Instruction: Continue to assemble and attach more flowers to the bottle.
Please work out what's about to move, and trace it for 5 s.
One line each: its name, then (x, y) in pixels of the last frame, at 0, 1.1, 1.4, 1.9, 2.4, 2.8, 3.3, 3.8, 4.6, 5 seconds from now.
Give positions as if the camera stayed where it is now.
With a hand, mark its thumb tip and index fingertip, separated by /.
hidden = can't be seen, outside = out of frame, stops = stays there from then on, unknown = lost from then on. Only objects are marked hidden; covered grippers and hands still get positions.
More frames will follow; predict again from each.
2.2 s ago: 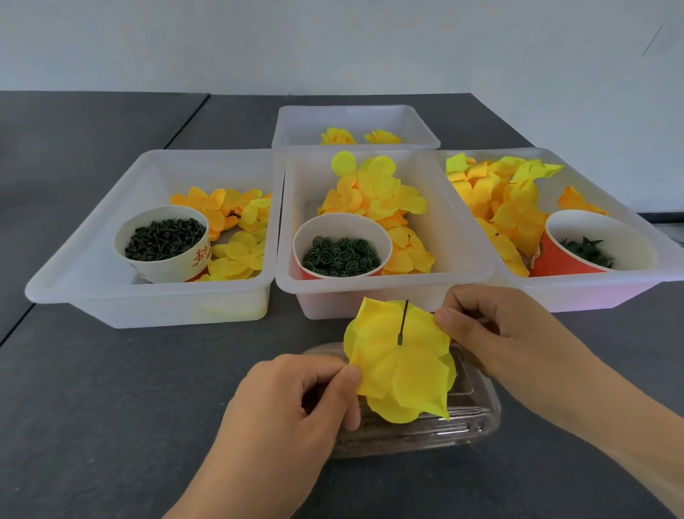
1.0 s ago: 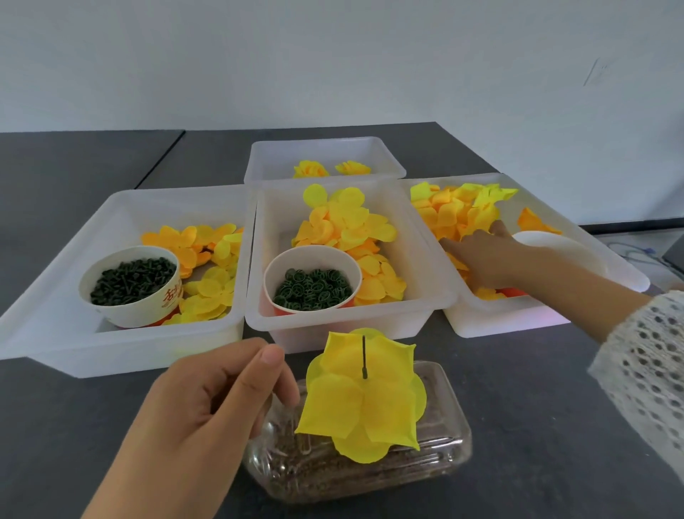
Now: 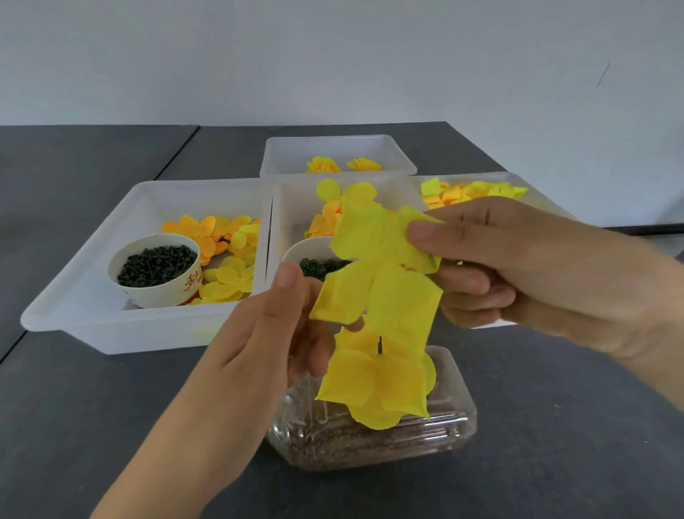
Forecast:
pointed yellow petal layer: (382, 270) (379, 332) (379, 330) (378, 356) (379, 364) (386, 388) stops
pointed yellow petal layer: hidden hidden hidden hidden hidden hidden hidden (487, 231) (370, 298) (377, 304)
left hand: (294, 256)/(358, 327) (325, 288)/(311, 348) (325, 286)/(310, 341) (330, 311)/(326, 356) (342, 332)/(334, 374) (282, 282)/(286, 346) (308, 285)/(301, 333) (325, 280)/(311, 331) (336, 289)/(356, 293) (367, 295)/(371, 250)
right hand: (408, 233)/(457, 270) (425, 315)/(460, 372) (430, 297)/(464, 354) (419, 334)/(446, 379) (422, 357)/(421, 382) (510, 229)/(517, 262) (477, 275)/(475, 264) (485, 224)/(492, 222) (398, 276)/(384, 289) (413, 297)/(447, 322)

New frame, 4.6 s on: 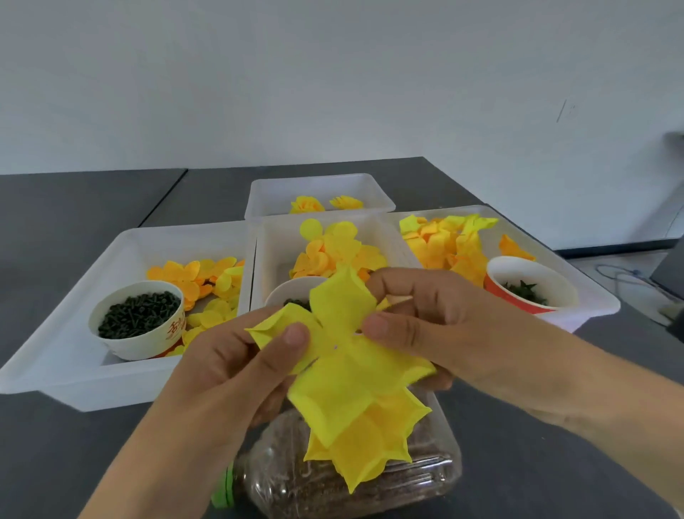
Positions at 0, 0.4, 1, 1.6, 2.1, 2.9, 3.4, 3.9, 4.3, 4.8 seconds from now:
pointed yellow petal layer: (338, 351) (346, 358) (358, 351) (362, 367) (360, 367) (358, 374) (361, 371) (362, 406) (361, 410) (367, 408)
left hand: (299, 353)/(326, 346) (327, 357)/(339, 303) (304, 303)/(277, 393) (312, 338)/(312, 408) (309, 348)/(322, 418) (305, 348)/(288, 415) (305, 343)/(289, 415) (314, 383)/(299, 435) (324, 391)/(300, 452) (332, 370)/(322, 349)
right hand: (364, 328)/(355, 337) (380, 347)/(412, 370) (413, 294)/(428, 369) (394, 323)/(434, 374) (394, 313)/(429, 356) (399, 318)/(434, 362) (402, 314)/(432, 361) (391, 360)/(422, 396) (393, 377)/(417, 411) (424, 342)/(419, 399)

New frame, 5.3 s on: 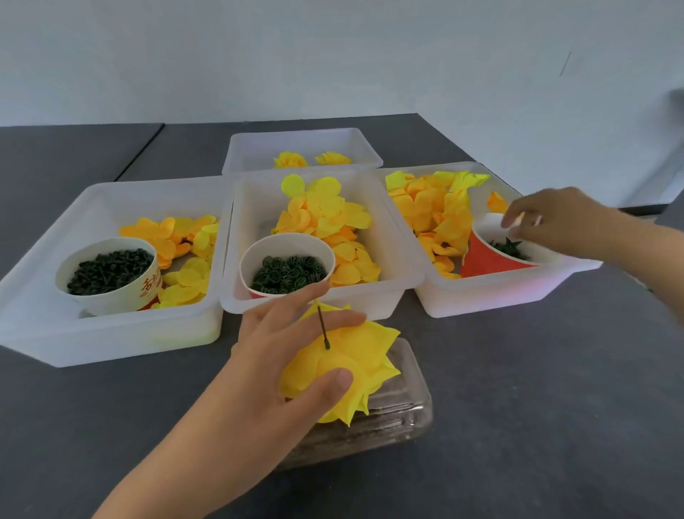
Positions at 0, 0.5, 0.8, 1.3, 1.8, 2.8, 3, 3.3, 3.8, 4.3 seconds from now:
yellow fabric rose: (340, 366) (337, 367) (336, 367) (335, 365) (337, 364) (326, 374) (327, 379) (329, 376) (325, 378) (328, 370)
green star-shaped calyx: hidden hidden hidden (324, 282) (323, 309) (320, 353) (318, 360) (323, 358) stops
left hand: (359, 384)/(375, 309) (356, 384)/(369, 304) (354, 385)/(365, 303) (352, 371)/(368, 314) (347, 365)/(354, 313) (348, 393)/(329, 305) (350, 392)/(338, 321) (348, 392)/(338, 340) (344, 382)/(338, 316) (340, 420)/(309, 314)
right hand: (512, 227)/(503, 233) (499, 245)/(503, 252) (506, 234)/(514, 237) (295, 265)/(332, 296) (280, 297)/(324, 315) (303, 353)/(315, 350) (299, 362)/(317, 355) (300, 361)/(315, 350) (312, 359)/(314, 350) (317, 362)/(326, 350)

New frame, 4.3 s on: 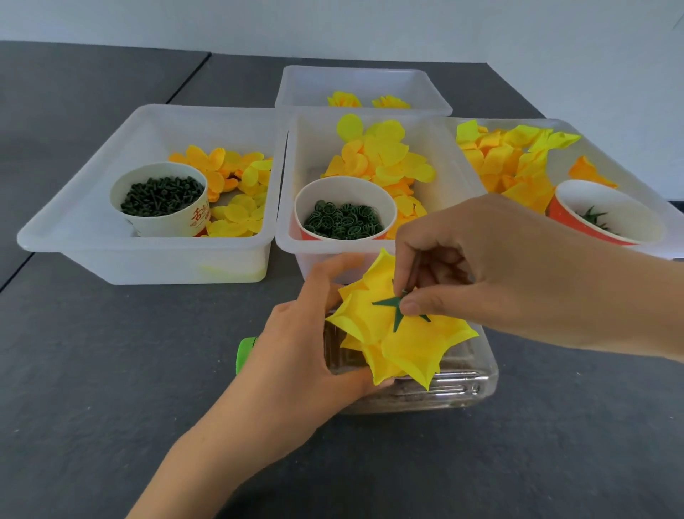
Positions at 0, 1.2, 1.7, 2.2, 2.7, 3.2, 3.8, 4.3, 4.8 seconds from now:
yellow fabric rose: (401, 323) (622, 235) (588, 318) (555, 399) (584, 431) (582, 432) (575, 434) (585, 447) (618, 470)
left hand: (404, 377)/(382, 261) (412, 365)/(376, 251) unknown
right hand: (391, 313)/(403, 301) outside unknown

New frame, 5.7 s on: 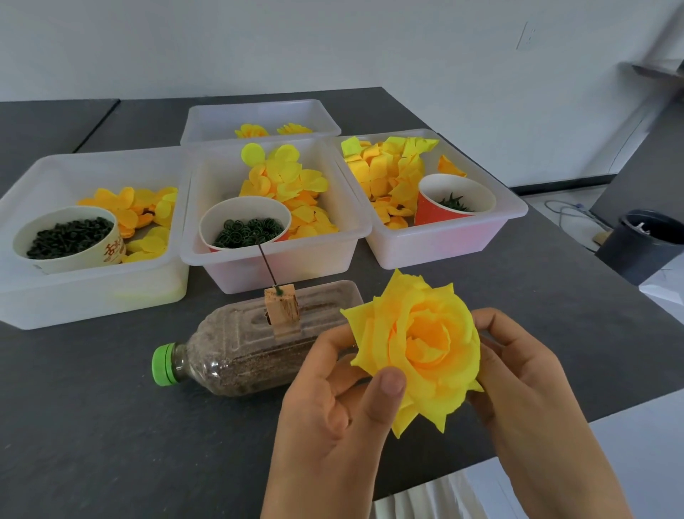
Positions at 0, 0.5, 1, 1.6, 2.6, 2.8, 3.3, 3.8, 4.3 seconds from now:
yellow fabric rose: (417, 348) hidden hidden (260, 135) hidden hidden hidden hidden hidden
small dark green plastic flower core: hidden hidden hidden hidden hidden hidden hidden (149, 164) (247, 215)

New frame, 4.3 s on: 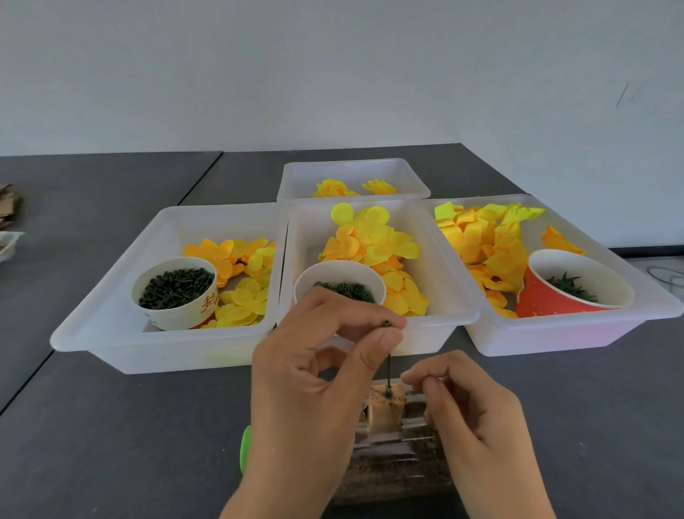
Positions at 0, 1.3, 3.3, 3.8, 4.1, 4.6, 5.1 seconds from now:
small dark green plastic flower core: (386, 324) (388, 336) hidden (388, 385) stops
left hand: (398, 323)/(409, 317) (402, 336)/(412, 335) (406, 375)/(437, 371) (231, 267)/(257, 255) (218, 258)/(237, 257) (255, 312)/(258, 299) (257, 243)/(244, 247)

